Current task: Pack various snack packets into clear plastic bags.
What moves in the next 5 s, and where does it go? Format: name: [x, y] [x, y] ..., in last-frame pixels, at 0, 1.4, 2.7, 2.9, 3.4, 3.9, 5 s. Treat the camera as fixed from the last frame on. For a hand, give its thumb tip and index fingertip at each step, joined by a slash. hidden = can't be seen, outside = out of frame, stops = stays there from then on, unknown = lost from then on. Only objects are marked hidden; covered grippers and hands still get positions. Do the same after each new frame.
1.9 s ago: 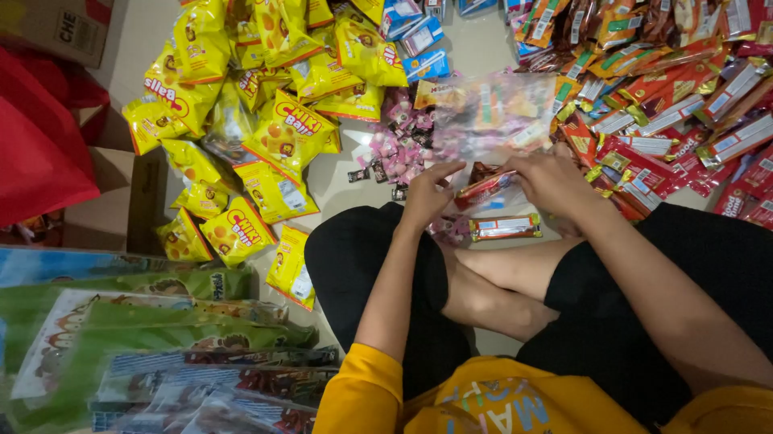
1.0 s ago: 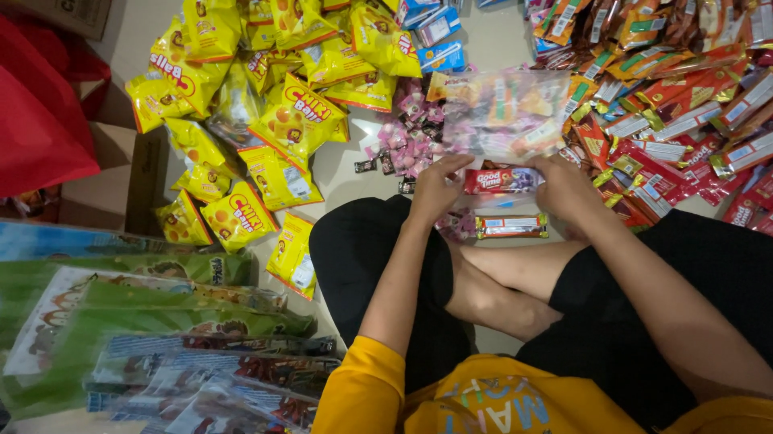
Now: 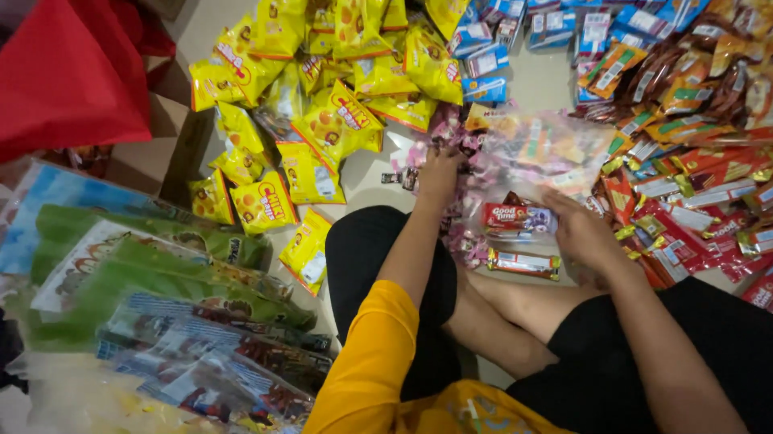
red Good Time cookie packet: [518, 217] [528, 215] stops
small pink and brown wrapped candies: [442, 147] [442, 153] [451, 169] [498, 197] [512, 200] [500, 175] hidden
left hand: [453, 168]/[466, 163] [436, 158]/[436, 133] [436, 164]/[445, 160] [491, 195]/[511, 172] [508, 204]/[531, 187] [496, 181]/[487, 175] [516, 196]/[513, 174]

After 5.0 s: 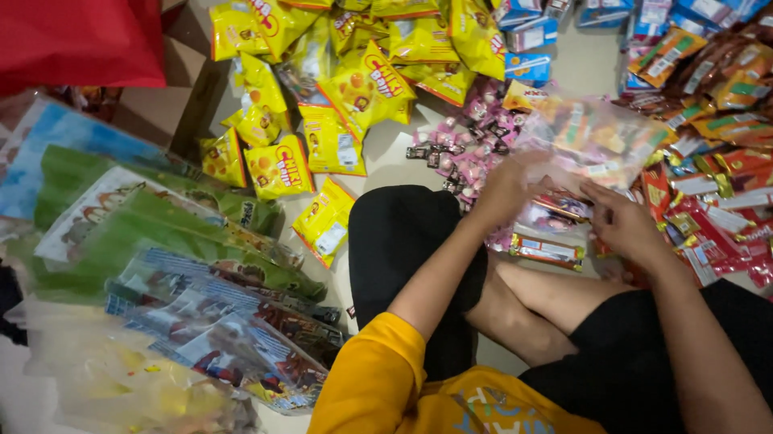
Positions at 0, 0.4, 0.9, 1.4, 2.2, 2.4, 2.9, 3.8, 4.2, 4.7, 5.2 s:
clear plastic bag: [582, 157] [574, 163] [573, 162] [582, 161] [585, 164] [586, 165] [595, 172] [598, 149] [593, 156] [590, 157] [582, 157]
yellow Chiki Balls packet: [367, 87] [368, 90] [376, 93] [440, 91] [481, 110] [494, 105] [561, 118] [588, 171] [574, 190] [568, 184] [575, 171]
left hand: [551, 180]/[550, 158] [342, 93]/[377, 99] [364, 93]/[364, 104] [428, 92]/[424, 83] [476, 101]/[434, 90] [450, 92]/[473, 93] [520, 123]/[529, 122] [567, 186]/[564, 155] [526, 214]/[524, 177] [510, 182]/[500, 180] [516, 168]/[520, 146]
right hand: [602, 224]/[582, 186] [599, 220]/[585, 187] [596, 218]/[582, 185] [600, 216]/[583, 189] [600, 217]/[583, 187] [600, 217]/[580, 188] [596, 208]/[580, 191] [595, 218]/[590, 199] [584, 227]/[586, 199] [590, 219]/[594, 186] [622, 200]/[629, 148]

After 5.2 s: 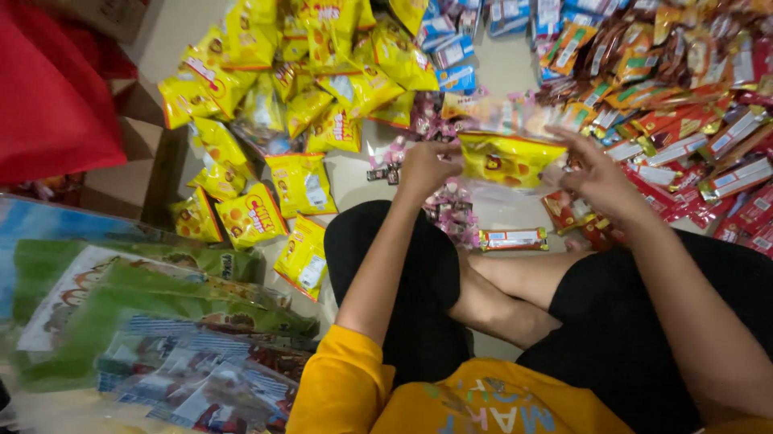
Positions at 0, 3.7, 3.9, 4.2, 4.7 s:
left hand: [460, 169]/[460, 149] outside [89, 421]/[90, 425] [339, 293]/[338, 281] [375, 244]/[371, 233]

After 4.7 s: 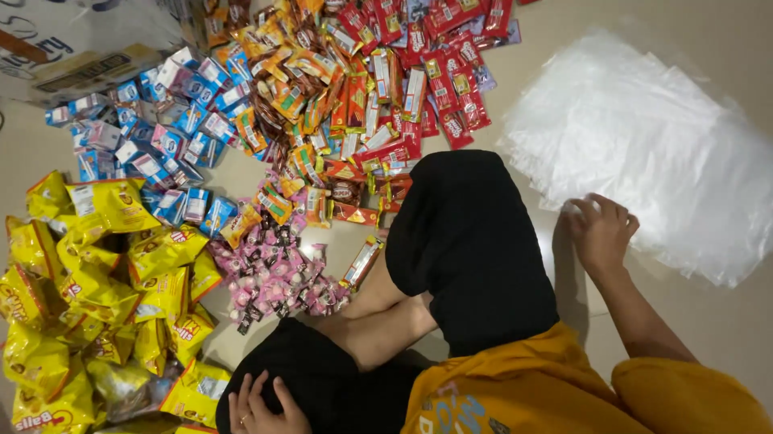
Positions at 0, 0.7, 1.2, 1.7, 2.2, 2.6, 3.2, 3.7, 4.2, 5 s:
clear plastic bag: hidden [565, 113] [260, 236] [296, 238] [284, 252] [280, 255] [253, 248] [248, 244] [268, 256] [278, 256]
small blue milk carton: hidden hidden hidden hidden hidden [229, 173] [244, 142] [189, 172] [269, 275] [293, 269]
left hand: [272, 378]/[262, 374] [272, 378]/[263, 374] [273, 375]/[264, 370] [281, 343]/[261, 332] [289, 318]/[294, 320] [287, 301]/[281, 285] [257, 287]/[247, 252] [251, 284]/[241, 249] [285, 287]/[264, 255] [300, 279]/[277, 248]
right hand: [571, 217]/[575, 203] [573, 127]/[593, 122] [321, 269]/[321, 269] [341, 244]/[336, 226] [336, 266]/[310, 234] [326, 263]/[317, 248] [271, 158]/[257, 131] [206, 158]/[206, 156] [302, 268]/[287, 244] [276, 220]/[265, 209]

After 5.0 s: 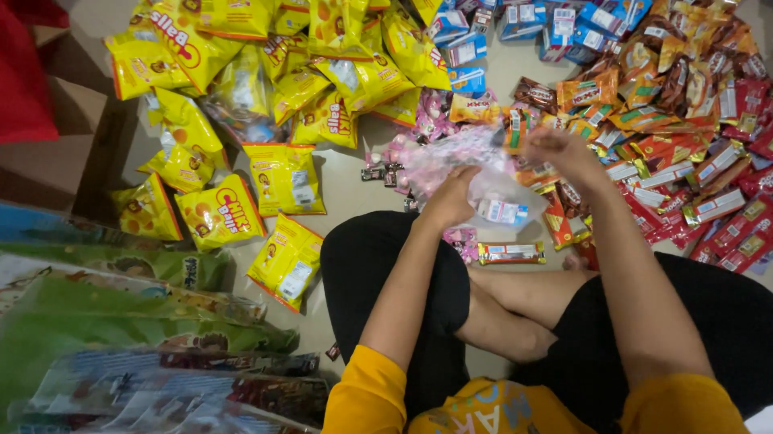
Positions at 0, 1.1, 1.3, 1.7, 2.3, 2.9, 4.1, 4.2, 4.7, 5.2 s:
small blue milk carton: [502, 212] [503, 221] [505, 227] [500, 225] [498, 227] [505, 224] stops
small orange snack packet: [519, 133] [594, 108] [595, 125] [502, 184] [493, 201] [501, 201] [505, 203] [505, 203] [505, 203] [499, 203]
long orange wafer bar with gold ends: hidden hidden hidden hidden hidden [588, 178] [617, 152] [619, 150] [617, 149] [509, 181]
right hand: [523, 159]/[523, 139] [615, 114]/[609, 111] [603, 134]/[609, 132] [513, 202]/[519, 186] [506, 207]/[502, 196] [587, 192]/[598, 177] [618, 163]/[619, 166] [620, 162]/[621, 165] [620, 162]/[619, 165] [508, 188]/[509, 177]

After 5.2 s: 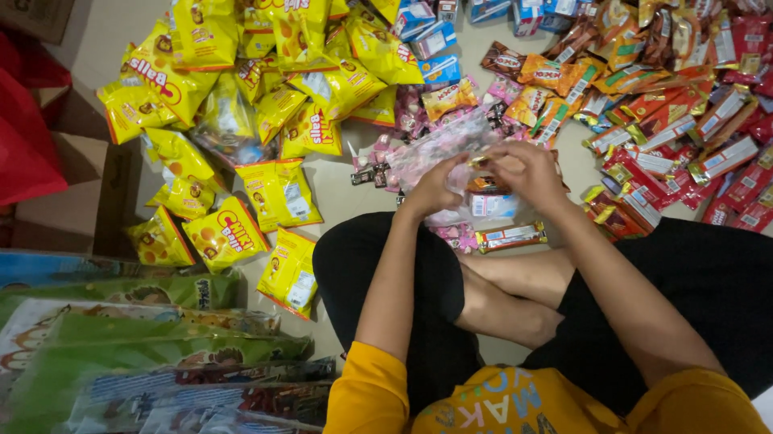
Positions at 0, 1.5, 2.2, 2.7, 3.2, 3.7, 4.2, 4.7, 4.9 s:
long orange wafer bar with gold ends: [489, 162] [490, 166] [489, 165] [488, 166] [481, 168] [477, 175] stops
red Good Time cookie packet: hidden [623, 154] [598, 106] [604, 90] [481, 149] [471, 164] stops
left hand: [461, 202]/[470, 153] [448, 192]/[457, 146] [446, 193]/[459, 145] [460, 185]/[460, 147] [451, 196]/[463, 148] [458, 196]/[461, 148] stops
right hand: [490, 168]/[488, 157] [627, 162]/[637, 155] [610, 114]/[618, 106] [603, 117]/[609, 110] [494, 158]/[497, 144] [492, 171]/[490, 167] [526, 134]/[512, 126] [505, 126]/[502, 111] [512, 121]/[510, 101]

